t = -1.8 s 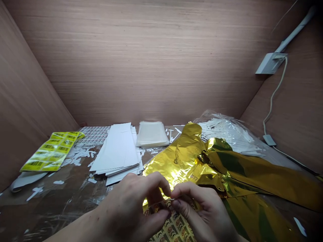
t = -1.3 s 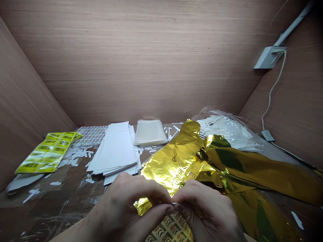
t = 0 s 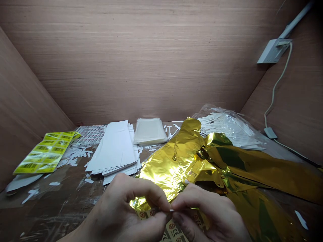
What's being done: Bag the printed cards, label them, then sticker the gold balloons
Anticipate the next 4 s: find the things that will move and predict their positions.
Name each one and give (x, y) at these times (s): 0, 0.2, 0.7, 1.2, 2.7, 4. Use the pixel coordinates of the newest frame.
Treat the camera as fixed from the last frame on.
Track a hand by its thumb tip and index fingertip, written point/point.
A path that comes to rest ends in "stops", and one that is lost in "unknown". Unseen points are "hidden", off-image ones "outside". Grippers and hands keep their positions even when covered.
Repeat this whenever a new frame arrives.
sheet of CE warning stickers: (172, 233) (172, 233) (173, 234) (175, 236) (167, 233) (216, 236)
left hand: (157, 209)/(166, 219) (164, 211)/(166, 212) (165, 214)/(176, 232) (168, 217)/(176, 232) (160, 202)/(168, 205) (149, 217)/(146, 200)
right hand: (176, 214)/(172, 212) (181, 211)/(178, 222) unknown

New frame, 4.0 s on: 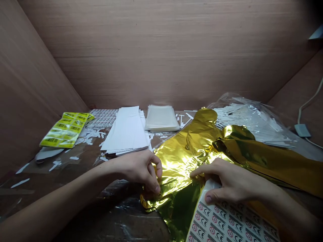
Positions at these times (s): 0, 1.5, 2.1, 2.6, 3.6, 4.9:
sheet of CE warning stickers: (230, 223) (233, 229) (234, 230) (234, 231) (233, 229) (225, 221)
left hand: (163, 197)/(158, 181) (161, 203)/(156, 189) (160, 198)/(156, 189) (159, 198)/(155, 190) (156, 194)/(159, 194) (155, 183)/(151, 179)

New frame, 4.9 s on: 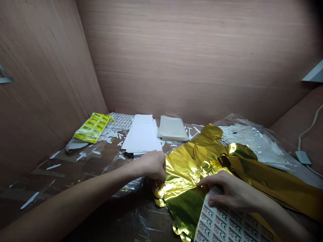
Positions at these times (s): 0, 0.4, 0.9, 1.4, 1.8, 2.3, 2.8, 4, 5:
sheet of CE warning stickers: (230, 225) (197, 212) (159, 117) (163, 129) (166, 132) (125, 204) hidden (181, 189) (199, 192)
gold foil balloon: (194, 176) (194, 176) (194, 176) (199, 179) (205, 181) (244, 161) hidden (275, 181) (275, 181)
left hand: (169, 182)/(165, 179) (194, 189)/(189, 178) (152, 112)/(148, 109) (156, 117)/(154, 111) (146, 122)/(151, 118) (160, 191)/(175, 194) (161, 189)/(177, 194) (189, 157)/(188, 162) (202, 179)/(208, 177)
right hand: (209, 201)/(199, 185) (197, 163)/(193, 160) unknown

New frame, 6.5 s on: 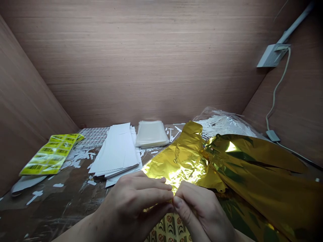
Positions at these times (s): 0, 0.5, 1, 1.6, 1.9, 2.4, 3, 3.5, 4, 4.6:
sheet of CE warning stickers: (168, 229) (170, 226) outside outside outside stops
left hand: (172, 205)/(184, 203) (166, 202)/(175, 209) (143, 211)/(149, 193) (142, 217)/(144, 202) (142, 218)/(144, 203) (141, 216)/(142, 202) (138, 210)/(141, 200) (143, 215)/(145, 204) (143, 213)/(144, 200) (140, 212)/(143, 201)
right hand: (178, 198)/(181, 217) (175, 190)/(190, 209) (186, 224)/(197, 228) (178, 224)/(191, 232) (180, 224)/(191, 233) (185, 226)/(195, 229) (186, 229)/(196, 231) (182, 225)/(193, 233) (183, 225)/(193, 231) (185, 226)/(193, 228)

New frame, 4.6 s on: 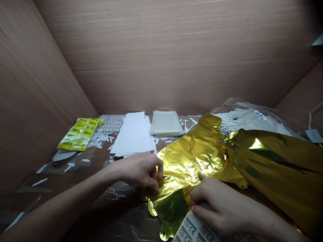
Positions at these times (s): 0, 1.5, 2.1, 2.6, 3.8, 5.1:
sheet of CE warning stickers: (196, 232) (197, 232) (197, 233) (200, 239) (124, 111) (129, 139)
left hand: (157, 191)/(159, 182) (156, 192)/(160, 186) (155, 196)/(157, 180) (156, 199)/(155, 176) (118, 109)/(114, 100) (123, 136)/(114, 136)

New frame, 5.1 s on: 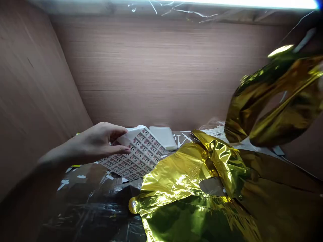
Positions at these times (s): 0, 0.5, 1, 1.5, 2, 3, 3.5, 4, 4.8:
sheet of CE warning stickers: (135, 153) (142, 158) (155, 174) (169, 193) (177, 199) (176, 203) (175, 204) (178, 202) (180, 205)
left hand: (131, 151)/(123, 151) (135, 160)/(125, 158) (154, 171)/(151, 161) (171, 184)/(172, 165) (178, 176)/(175, 170) (177, 185)/(176, 172) (180, 179)/(178, 181) (180, 178)/(180, 183) (180, 183)/(184, 185)

